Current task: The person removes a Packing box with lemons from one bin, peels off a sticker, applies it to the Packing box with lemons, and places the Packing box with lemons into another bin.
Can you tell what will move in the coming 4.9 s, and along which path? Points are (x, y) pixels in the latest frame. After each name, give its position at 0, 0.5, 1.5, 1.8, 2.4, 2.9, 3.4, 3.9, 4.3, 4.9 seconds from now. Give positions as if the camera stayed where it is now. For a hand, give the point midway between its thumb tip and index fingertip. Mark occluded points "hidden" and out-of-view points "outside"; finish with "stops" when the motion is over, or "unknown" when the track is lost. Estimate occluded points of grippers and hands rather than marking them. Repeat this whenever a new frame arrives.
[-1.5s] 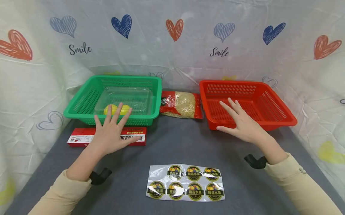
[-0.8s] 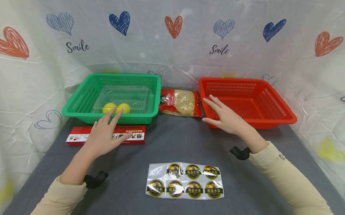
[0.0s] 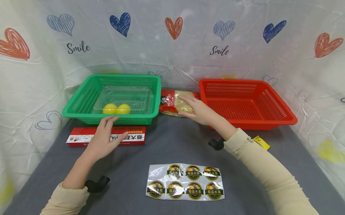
left hand: (121, 126) (120, 126) (117, 117) (113, 116) (111, 114) stops
right hand: (178, 106) (163, 107) (148, 104) (144, 106) (137, 104) (134, 101) (137, 96) (139, 95) (140, 95) (140, 97)

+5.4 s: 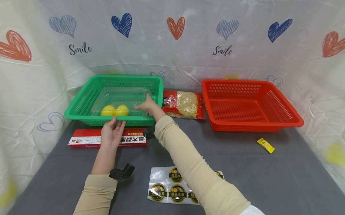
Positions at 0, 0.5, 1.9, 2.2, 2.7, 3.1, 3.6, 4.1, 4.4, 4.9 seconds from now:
clear plastic box with two lemons: (121, 102) (122, 101) (125, 94) (128, 92) (131, 90) (136, 92) (144, 95) (157, 103) (164, 108) (176, 113)
right hand: (140, 99) (140, 99) (148, 86) (152, 85) (158, 84) (163, 85) (173, 87) (185, 96) (193, 101) (207, 108)

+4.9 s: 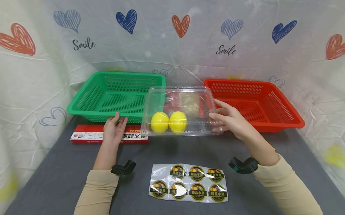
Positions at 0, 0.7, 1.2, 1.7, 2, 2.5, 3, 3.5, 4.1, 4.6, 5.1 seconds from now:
clear plastic box with two lemons: (181, 111) (188, 122) (190, 134) (189, 144) (188, 146) (187, 141) (186, 140) stops
left hand: (116, 113) (117, 112) (116, 112) (117, 112) (117, 113) (116, 113) (117, 112) (117, 112) (117, 113) (117, 113) (122, 124)
right hand: (210, 107) (220, 117) (221, 129) (220, 139) (218, 142) (216, 139) (214, 136) (213, 135) (212, 135) (213, 136) (218, 138)

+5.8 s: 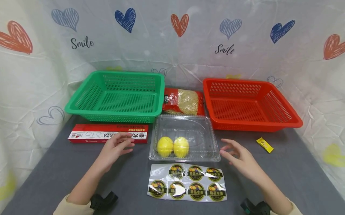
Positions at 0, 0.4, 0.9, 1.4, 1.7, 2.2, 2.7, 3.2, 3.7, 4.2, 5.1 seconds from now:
left hand: (131, 138) (135, 149) (140, 158) (145, 163) (148, 164) (152, 169) (159, 171) (164, 173) (165, 175) (164, 178) (165, 179)
right hand: (219, 146) (219, 153) (213, 161) (202, 168) (195, 170) (187, 170) (183, 171) (179, 172) (177, 173) (174, 175) (176, 179)

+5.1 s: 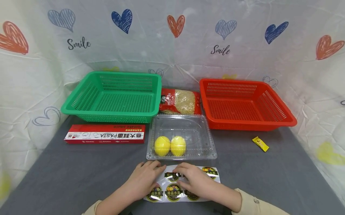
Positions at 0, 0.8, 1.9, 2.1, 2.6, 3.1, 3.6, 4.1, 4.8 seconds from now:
round black and gold sticker: (172, 176) (184, 174) (186, 161) (184, 160) (182, 159) (181, 155) (180, 147) (180, 141) (180, 128)
left hand: (162, 178) (162, 176) (166, 174) (169, 169) (172, 160) (173, 156) (172, 149) (171, 143) (172, 129)
right hand: (173, 178) (182, 174) (188, 156) (187, 156) (185, 154) (184, 151) (185, 143) (186, 141) (186, 129)

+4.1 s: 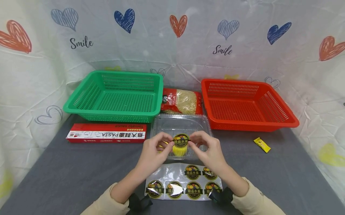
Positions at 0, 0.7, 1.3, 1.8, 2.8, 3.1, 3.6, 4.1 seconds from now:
round black and gold sticker: (181, 141) (182, 128) stops
left hand: (173, 143) (174, 128) (175, 129) (175, 131) (175, 132) (175, 133) (172, 133) (166, 130)
right hand: (188, 141) (187, 129) (187, 129) (187, 130) (186, 132) (186, 133) (189, 132) (193, 128)

